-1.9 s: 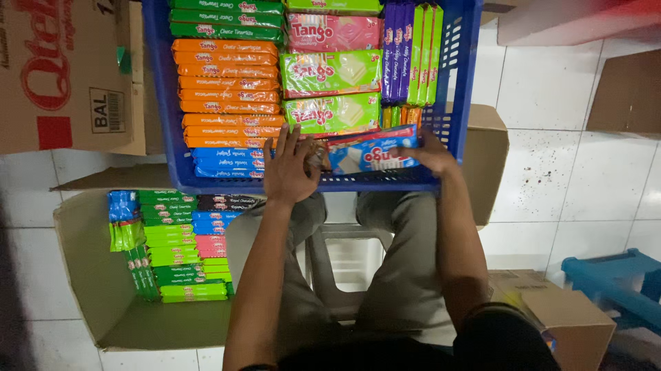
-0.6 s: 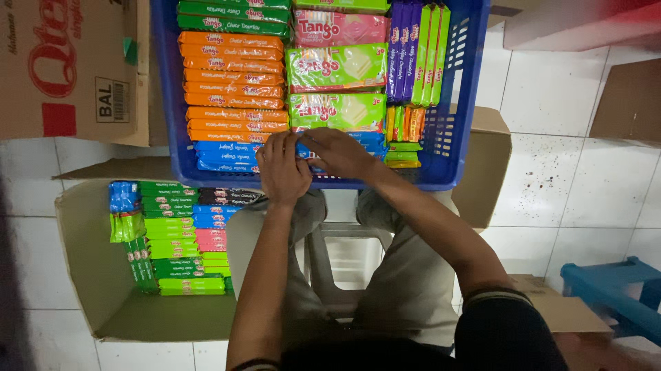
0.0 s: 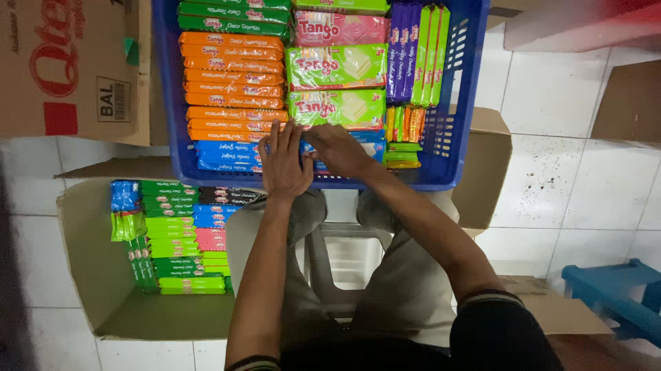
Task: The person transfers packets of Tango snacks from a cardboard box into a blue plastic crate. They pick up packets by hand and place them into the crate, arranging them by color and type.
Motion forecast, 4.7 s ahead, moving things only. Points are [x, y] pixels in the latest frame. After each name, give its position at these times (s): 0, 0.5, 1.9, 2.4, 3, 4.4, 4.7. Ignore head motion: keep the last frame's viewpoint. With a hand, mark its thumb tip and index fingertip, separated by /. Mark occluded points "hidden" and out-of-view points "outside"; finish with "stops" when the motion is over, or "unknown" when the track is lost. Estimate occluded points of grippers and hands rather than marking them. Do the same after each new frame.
blue Tango wafer packets: [351, 147] [337, 155] stops
lime green Tango wafer packets: [215, 262] [215, 262] [215, 262] [215, 262] [231, 268] [226, 269] [177, 263]
left hand: [306, 156]/[301, 129] [308, 160]/[304, 134] [318, 163]/[312, 137] [302, 170]/[296, 149] [206, 275]/[201, 277] [205, 278]/[199, 289] [156, 278]/[151, 285]
right hand: [307, 161]/[299, 138] [356, 117]/[364, 81] [326, 117]/[331, 77] [343, 164]/[340, 139] [353, 167]/[364, 170] stops

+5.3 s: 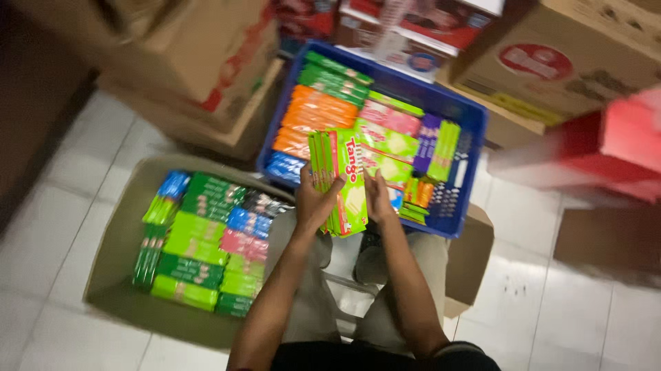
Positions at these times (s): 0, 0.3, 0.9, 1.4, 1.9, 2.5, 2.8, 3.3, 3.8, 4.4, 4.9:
lime green Tango wafer packets: [339, 181] [385, 181] [402, 115] [388, 121] [399, 119] [399, 114] stops
left hand: [344, 182]/[317, 168] [363, 177]/[355, 164] [370, 198]/[362, 183] [370, 196]/[362, 182] [371, 199]/[364, 181] [371, 200]/[364, 182] [373, 200]/[368, 177] [359, 207]/[356, 192] [260, 264]/[244, 254] [251, 240]/[229, 266] [250, 246]/[229, 258]
right hand: [376, 171]/[354, 168] [398, 178]/[383, 174] [404, 119]/[407, 95] [388, 117]/[392, 105] [369, 110]/[375, 89] [376, 126]/[389, 106] [362, 176]/[369, 152] [386, 213]/[387, 214] [385, 207]/[389, 210] stops

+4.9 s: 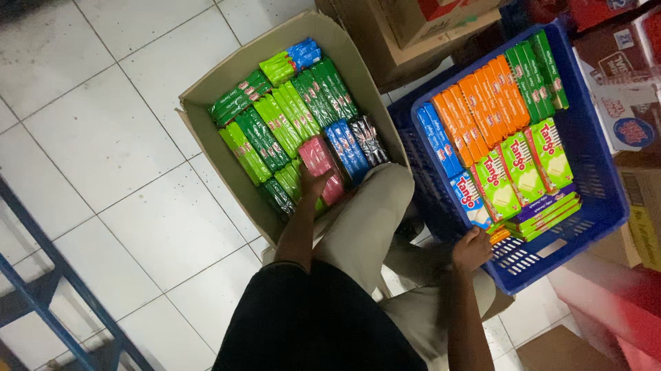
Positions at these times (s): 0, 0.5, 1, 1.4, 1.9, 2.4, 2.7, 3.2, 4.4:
pink Tango wafer packets: [321, 169] [317, 167] [323, 162] [324, 159] [322, 156] [374, 130] [489, 162] [528, 220] [577, 209]
left hand: [339, 166]/[307, 160] [333, 166]/[299, 159] [335, 160]/[300, 136] [340, 157]/[314, 162] [335, 154]/[314, 163] [390, 143]/[360, 126] [508, 189]/[476, 144] [548, 241]/[546, 213] [473, 215]/[475, 199]
right hand: [479, 229]/[476, 230] [478, 228]/[476, 229] [479, 229]/[476, 230] [480, 228]/[477, 229] [481, 227]/[477, 227] [473, 234]/[471, 230] [507, 226]/[500, 212] [545, 232]/[532, 219] [562, 203]/[598, 211]

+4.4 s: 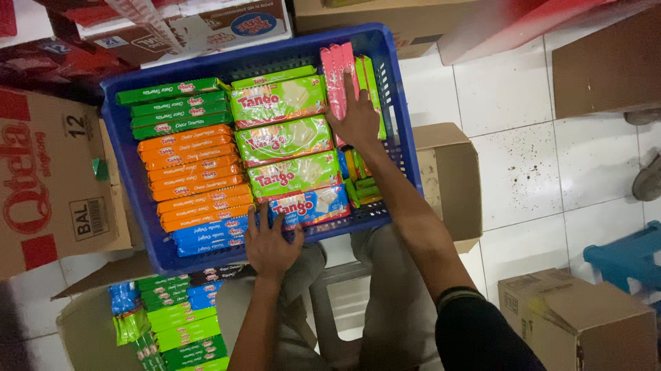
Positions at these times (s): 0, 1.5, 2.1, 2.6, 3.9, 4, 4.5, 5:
left hand: [298, 232]/[284, 221] [297, 234]/[283, 223] [295, 233]/[285, 221] [296, 230]/[285, 220] [211, 319]/[194, 315] [203, 322]/[196, 325] [219, 306]/[212, 323] [219, 305]/[175, 324]
right hand: [327, 113]/[349, 75] [331, 109]/[366, 77] [319, 121]/[359, 74] [332, 105]/[356, 67] [321, 209]/[335, 207] stops

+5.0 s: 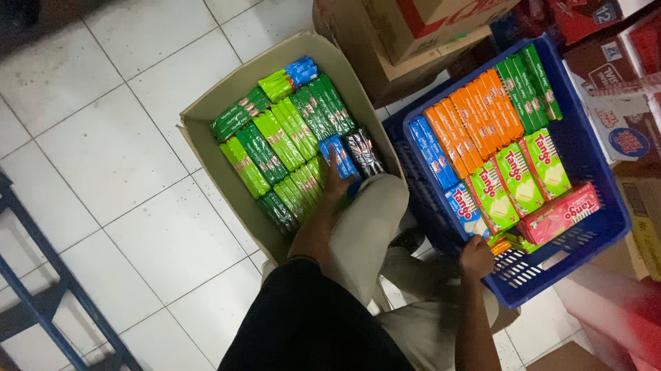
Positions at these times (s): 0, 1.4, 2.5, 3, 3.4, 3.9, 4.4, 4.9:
blue Tango wafer packets: [340, 162] [492, 173] [606, 245] [594, 237] [600, 236] stops
left hand: [363, 176]/[330, 142] [500, 198]/[497, 139] [458, 213]/[464, 202] [475, 213]/[475, 203] [469, 215]/[471, 202] [547, 249]/[565, 250] [545, 236]/[568, 237] [533, 253]/[565, 238]
right hand: [481, 236]/[475, 244] [508, 223]/[501, 203] [587, 240]/[625, 250] [577, 230]/[623, 241] [586, 224]/[632, 239] [576, 235]/[618, 235] [578, 234]/[618, 234] [577, 229]/[609, 233]

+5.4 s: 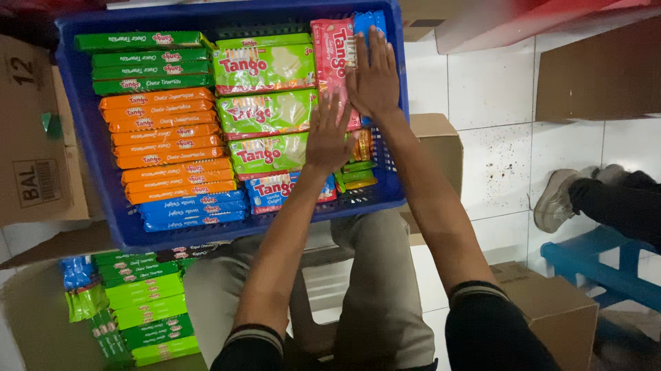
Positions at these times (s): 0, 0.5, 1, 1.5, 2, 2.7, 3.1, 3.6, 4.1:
dark brown Tango wafer packets: [187, 251] [187, 251] [187, 251] [187, 251] [187, 251] [183, 253] [183, 250] [169, 269] [67, 299]
left hand: [363, 133]/[354, 98] [346, 131]/[350, 99] [277, 177]/[249, 152] [257, 162]/[213, 136] [156, 290]/[139, 280] [181, 256]/[178, 268] [183, 244]/[171, 266] [156, 262]/[149, 274] [72, 298]/[66, 319]
right hand: [345, 66]/[358, 31] [351, 62]/[353, 19] [344, 62]/[358, 24] [337, 98]/[352, 61] [291, 217]/[283, 204] [291, 205]/[314, 204] [294, 203]/[315, 203] [295, 206]/[315, 205] [291, 210]/[290, 197]

